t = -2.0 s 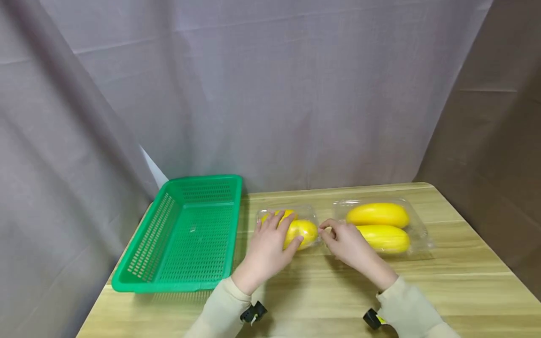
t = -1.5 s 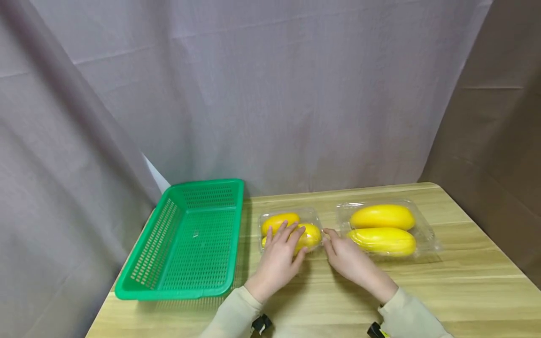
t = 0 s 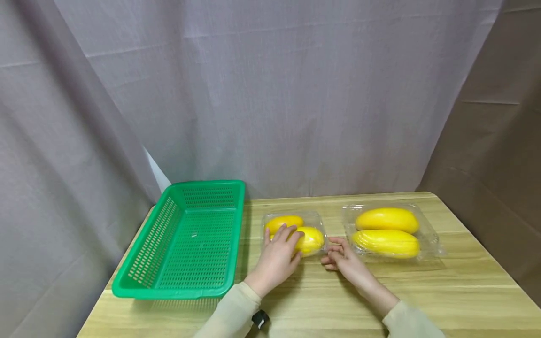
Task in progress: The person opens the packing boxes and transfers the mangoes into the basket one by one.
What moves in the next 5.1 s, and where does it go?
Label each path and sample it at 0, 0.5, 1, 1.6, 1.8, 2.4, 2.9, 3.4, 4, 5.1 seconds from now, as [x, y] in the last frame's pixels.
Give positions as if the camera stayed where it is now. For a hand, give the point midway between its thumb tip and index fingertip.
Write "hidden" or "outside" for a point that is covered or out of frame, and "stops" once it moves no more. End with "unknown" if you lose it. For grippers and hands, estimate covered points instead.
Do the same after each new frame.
left hand: [311, 242] [311, 242] [311, 242] [315, 239] [315, 239] [316, 240] [324, 240] [325, 240] [321, 241] [295, 232]

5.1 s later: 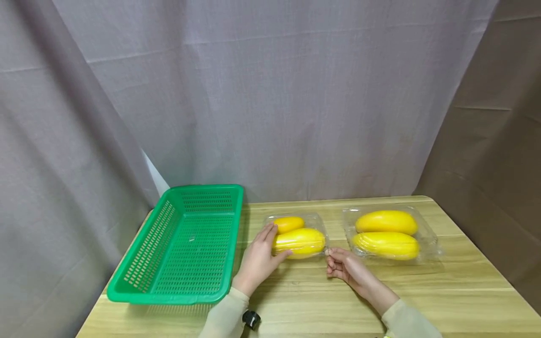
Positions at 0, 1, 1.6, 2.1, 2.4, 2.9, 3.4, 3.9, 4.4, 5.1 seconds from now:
left hand: [293, 237] [292, 238] [294, 239] [294, 240] [297, 241] [296, 243] [296, 245] [295, 244] [296, 240] [299, 226]

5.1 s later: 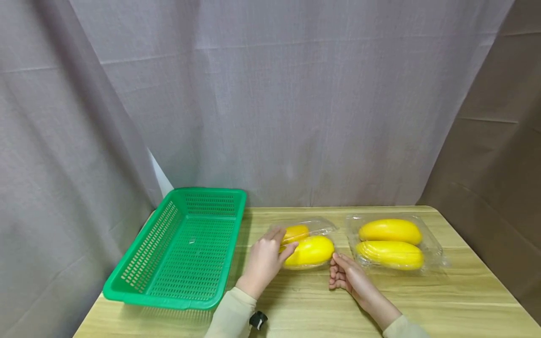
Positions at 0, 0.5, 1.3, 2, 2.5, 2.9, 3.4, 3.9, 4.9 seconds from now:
left hand: [300, 236] [292, 212] [276, 208] [277, 219] [278, 222] [280, 223] stops
right hand: [340, 257] [340, 257] [339, 258] [339, 258] [338, 260] [340, 265] stops

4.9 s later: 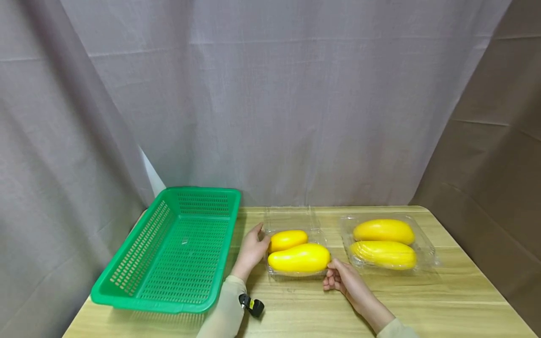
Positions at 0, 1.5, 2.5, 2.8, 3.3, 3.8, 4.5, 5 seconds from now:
left hand: [275, 227] [300, 236] [300, 236] [300, 236] [303, 239] stops

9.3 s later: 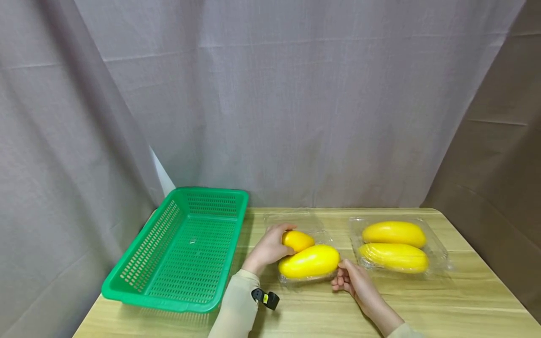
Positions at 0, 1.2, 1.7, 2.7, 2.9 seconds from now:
small orange-yellow mango: [297, 241] [299, 232] [298, 232] [299, 210] [297, 186]
left hand: [303, 237] [312, 225] [312, 230] [313, 209] [310, 183]

